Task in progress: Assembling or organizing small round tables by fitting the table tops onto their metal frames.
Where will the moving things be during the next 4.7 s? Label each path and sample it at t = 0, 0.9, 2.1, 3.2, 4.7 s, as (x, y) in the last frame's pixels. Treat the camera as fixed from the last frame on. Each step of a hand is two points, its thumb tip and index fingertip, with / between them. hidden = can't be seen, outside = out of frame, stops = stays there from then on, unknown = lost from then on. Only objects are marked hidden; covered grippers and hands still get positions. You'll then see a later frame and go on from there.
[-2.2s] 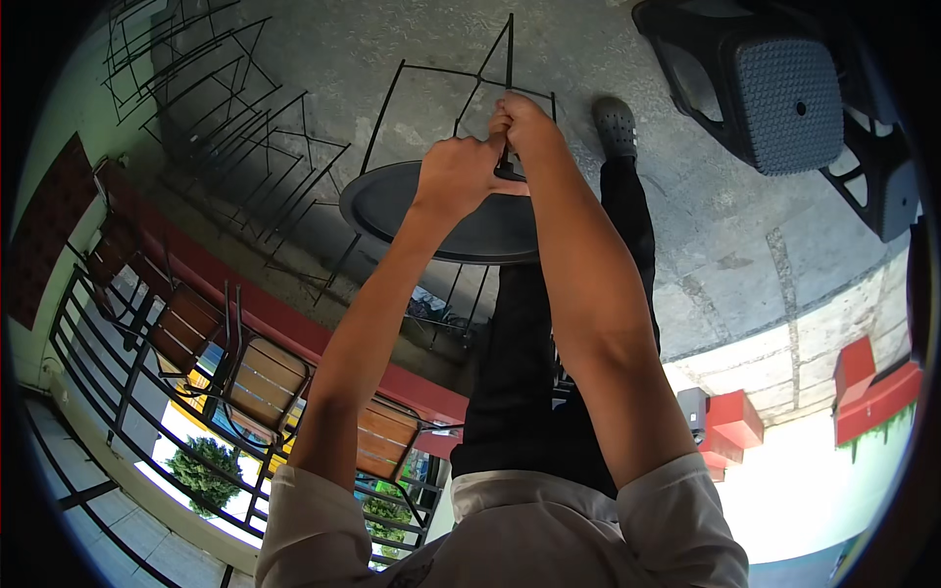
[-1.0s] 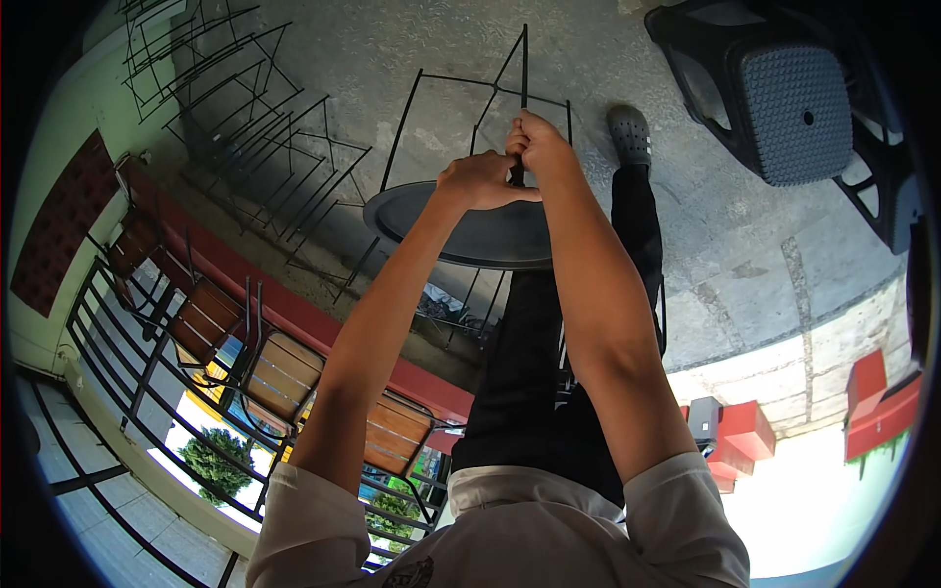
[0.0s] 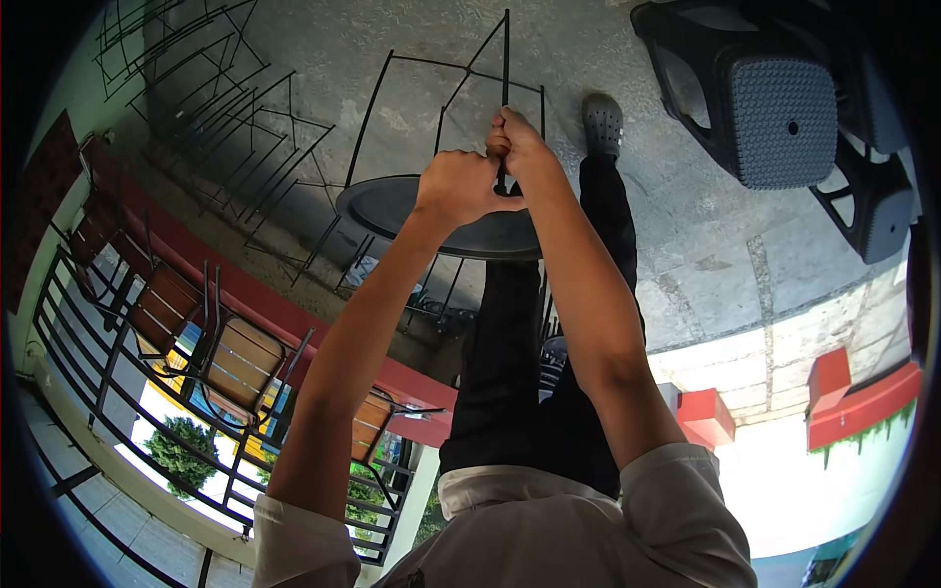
round black table top: (441, 219) (440, 206) (405, 113) (422, 117) (420, 116)
left hand: (523, 207)/(477, 187) (492, 139)/(481, 145) (319, 149)/(316, 158) (341, 140)/(349, 157) (344, 159)/(362, 161)
right hand: (503, 105)/(498, 123) (500, 131)/(494, 151) outside/(499, 5) outside outside

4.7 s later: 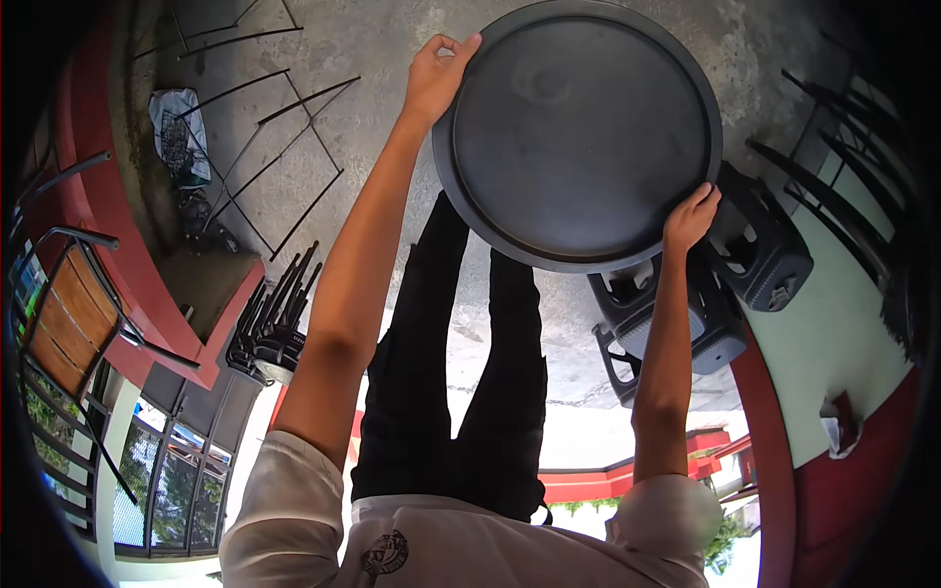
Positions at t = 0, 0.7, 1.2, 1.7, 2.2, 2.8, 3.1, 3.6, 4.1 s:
round black table top: (578, 135) (554, 136) (529, 139) (540, 134) (567, 137) (577, 126) (575, 121) (582, 132) (587, 100)
black metal table frame: hidden (550, 70) (549, 73) (555, 70) (529, 76) (547, 48) (556, 35) (555, 42) (547, 56)
left hand: (479, 42)/(465, 59) (467, 140)/(482, 129) (478, 120)/(493, 117) (482, 124)/(480, 124) (537, 38)/(526, 25) (597, 49)/(590, 36) (593, 41)/(587, 35) (583, 45)/(580, 30) (570, 8)/(583, 21)
right hand: (707, 184)/(711, 183) (468, 194)/(484, 178) (468, 184)/(483, 170) (491, 189)/(504, 171) (644, 8)/(661, 43) (618, 7)/(627, 30) (608, 11)/(617, 27) (639, 30)/(648, 49) (595, 35)/(638, 36)

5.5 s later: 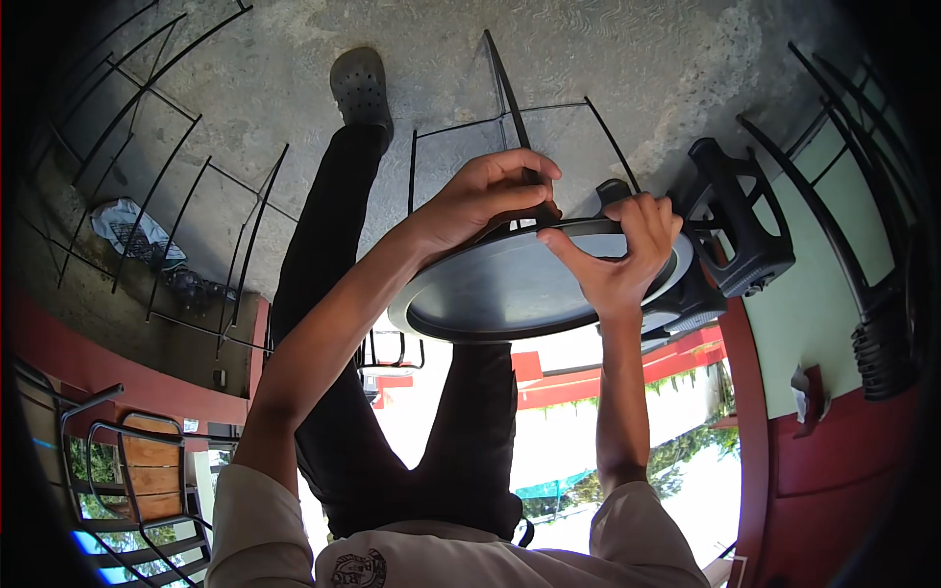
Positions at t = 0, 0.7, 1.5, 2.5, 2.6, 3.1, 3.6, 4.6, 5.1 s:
round black table top: (538, 279) (565, 272) (589, 287) (584, 300) (579, 299) (570, 294) (573, 300) (596, 315) (576, 298)
black metal table frame: (510, 118) (491, 82) (491, 82) (515, 126) (520, 130) (531, 140) (545, 148) (577, 171) (589, 187)
left hand: (545, 198)/(558, 185) (568, 259)/(606, 246) (600, 262)/(627, 241) (642, 243)/(646, 224) (643, 244)/(650, 223) (626, 243)/(632, 220) (625, 228)/(632, 205) (610, 214)/(618, 191) (603, 203)/(612, 182)
right hand: (538, 236)/(606, 230) (621, 259)/(676, 260) (590, 282)/(587, 287) (583, 307)/(586, 297) (581, 305)/(581, 298) (578, 296)/(571, 286) (580, 303)/(568, 298) (595, 293)/(613, 278) (585, 276)/(599, 259)

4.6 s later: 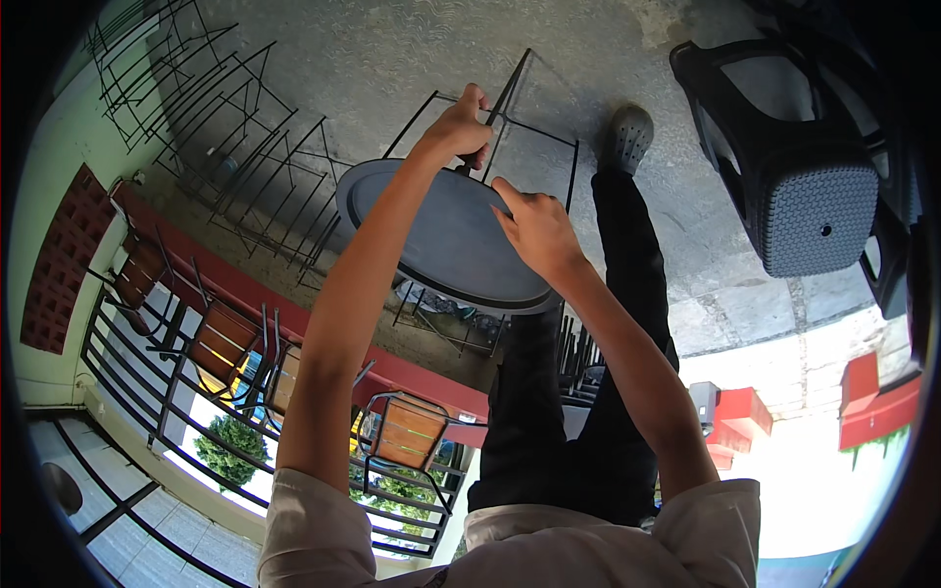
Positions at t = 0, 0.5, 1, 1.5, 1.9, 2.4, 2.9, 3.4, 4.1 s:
round black table top: (450, 237) (453, 231) (453, 236) (460, 214) (473, 232) (474, 240) (487, 253) stops
black metal table frame: (503, 118) (502, 122) (509, 134) (509, 134) (509, 134) (509, 134) (550, 189) (543, 186) (537, 180)
left hand: (488, 135)/(485, 111) (485, 132)/(486, 108) (465, 186)/(440, 174) (518, 230)/(480, 201) (507, 228)/(468, 202) (494, 231)/(467, 213) (519, 277)/(514, 270) (518, 275)/(510, 270) (525, 279)/(511, 279)
right hand: (499, 213)/(496, 188) (504, 202)/(506, 177) (503, 193)/(523, 181) (532, 266)/(554, 247) (519, 285)/(528, 249) (550, 273)/(528, 259) (541, 238)/(530, 252) (540, 230)/(532, 243) (536, 221)/(530, 231)

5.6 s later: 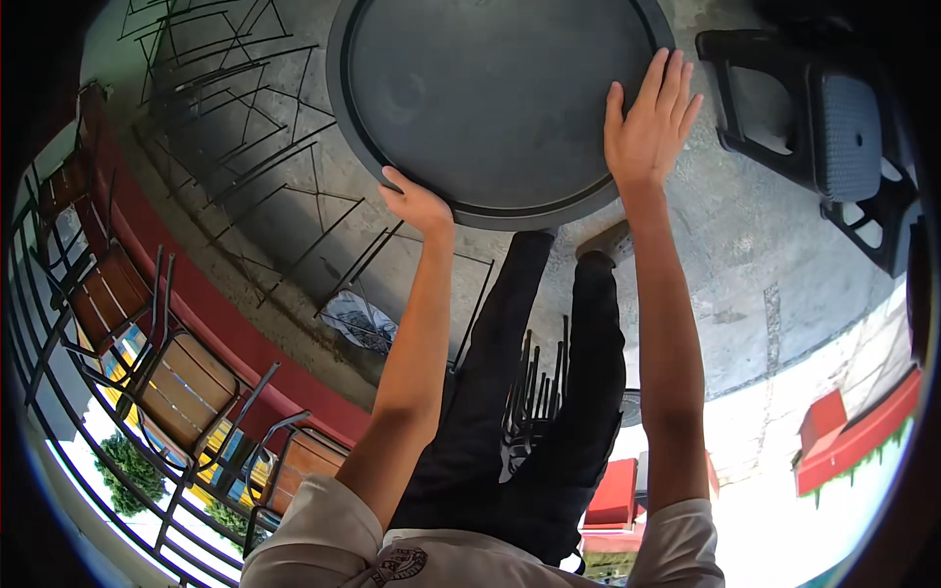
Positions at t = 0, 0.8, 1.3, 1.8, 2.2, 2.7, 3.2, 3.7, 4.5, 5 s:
round black table top: (500, 81) (437, 74) (469, 81) (482, 79) (480, 132) (502, 273) (491, 300) (455, 291) stops
left hand: (383, 171)/(396, 168) (421, 161)/(422, 174) (441, 159)/(449, 166) (419, 190)/(463, 159) (454, 257)/(493, 212) (556, 344)/(560, 294) (544, 351)/(553, 309) (603, 326)/(603, 326) unknown
right hand: (620, 83)/(663, 51) outside outside outside outside (397, 81)/(445, 75) (386, 191)/(419, 165) (642, 167)/(661, 156) unknown

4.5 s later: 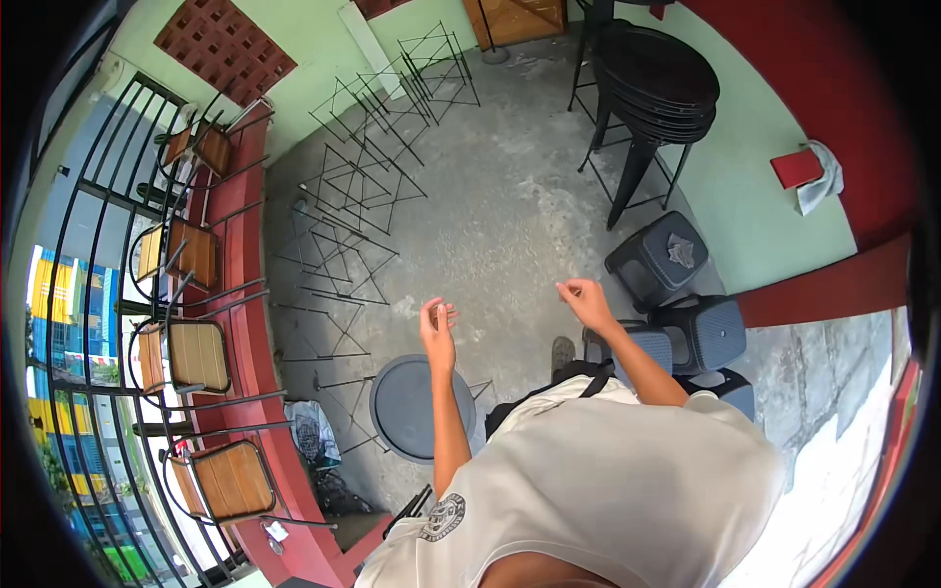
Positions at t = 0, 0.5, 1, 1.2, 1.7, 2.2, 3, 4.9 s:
round black table top with stains: hidden outside outside outside outside outside (414, 30) (408, 99)
black metal table frame: (438, 71) (438, 71) (438, 71) (438, 71) (438, 71) (438, 71) (438, 71) (479, 119)
left hand: (441, 307)/(442, 300) (466, 270)/(464, 266) (458, 93)/(458, 92) (455, 58)/(457, 57) (436, 73)/(437, 76) (445, 40)/(445, 44) (397, 56)/(395, 62) (400, 117)/(391, 130)
right hand: (558, 288)/(565, 299) (556, 202)/(559, 216) (570, 64)/(566, 71) (584, 26)/(581, 27) (645, 15)/(644, 18) (638, 14)/(640, 18) (474, 40)/(473, 53) (476, 104)/(486, 109)

